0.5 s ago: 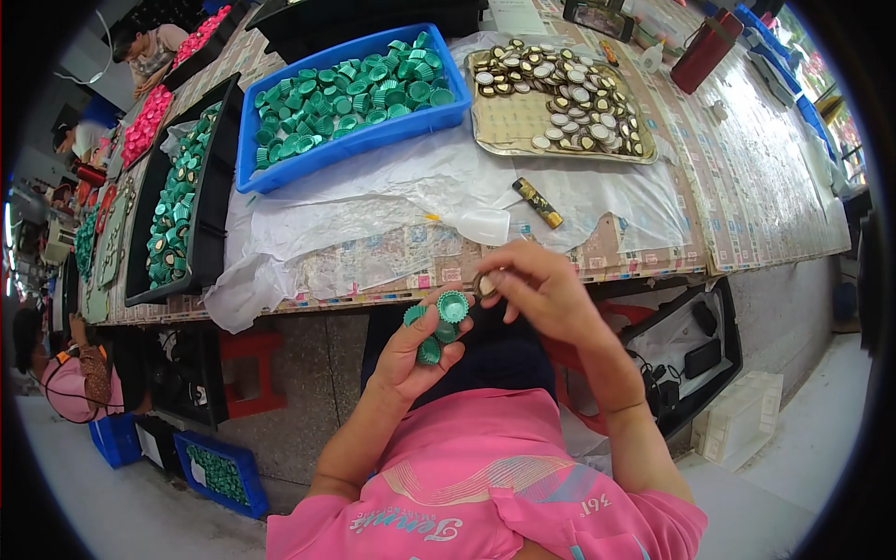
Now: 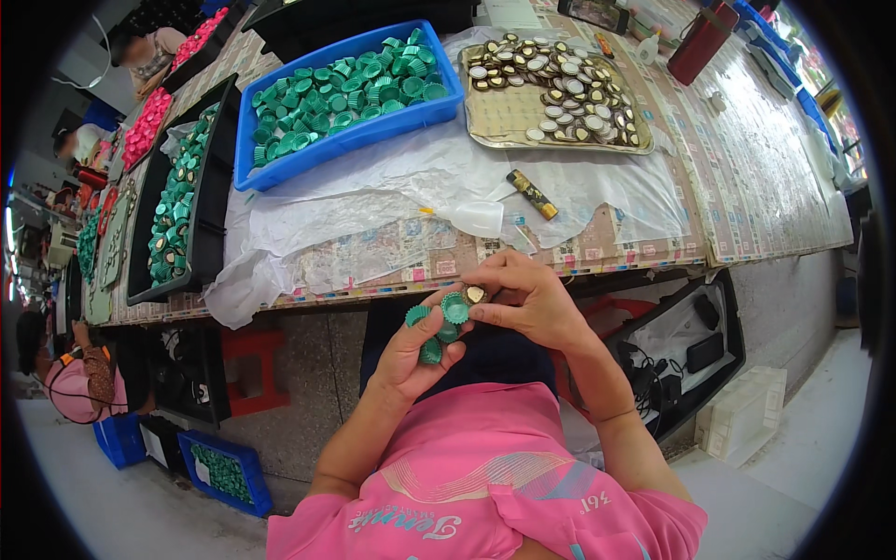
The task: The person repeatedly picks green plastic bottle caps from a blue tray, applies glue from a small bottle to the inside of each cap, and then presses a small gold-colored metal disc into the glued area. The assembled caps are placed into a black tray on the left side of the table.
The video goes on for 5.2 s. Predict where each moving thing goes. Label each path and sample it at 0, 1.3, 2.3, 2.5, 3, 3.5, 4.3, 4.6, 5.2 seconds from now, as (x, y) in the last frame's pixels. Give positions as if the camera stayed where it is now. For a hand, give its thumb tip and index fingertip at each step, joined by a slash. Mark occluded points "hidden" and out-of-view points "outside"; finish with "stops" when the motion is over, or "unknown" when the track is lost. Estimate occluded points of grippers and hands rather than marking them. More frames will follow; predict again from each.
green plastic bottle cap: (455, 307) (464, 309) (463, 309) (460, 309) (463, 314) (463, 310) (162, 227) (171, 229) hidden
small gold metal disc: (475, 294) (470, 309) (463, 308) (460, 308) (463, 312) (463, 310) (162, 226) (170, 228) hidden
bunch of green bottle caps: (428, 330) (425, 323) (423, 317) (422, 316) (429, 318) (420, 314) (142, 245) (153, 239) (141, 259)
left hand: (433, 310)/(453, 286) (455, 321)/(457, 290) (463, 314)/(462, 288) (456, 310)/(460, 292) (466, 320)/(469, 301) (458, 310)/(466, 295) (155, 223)/(155, 220) (167, 228)/(166, 227) (160, 237)/(162, 240)
right hand: (476, 312)/(466, 280) (477, 327)/(479, 304) (472, 330)/(471, 299) (472, 332)/(466, 292) (476, 338)/(469, 298) (470, 332)/(470, 292) (466, 333)/(464, 320) (469, 333)/(466, 322) unknown

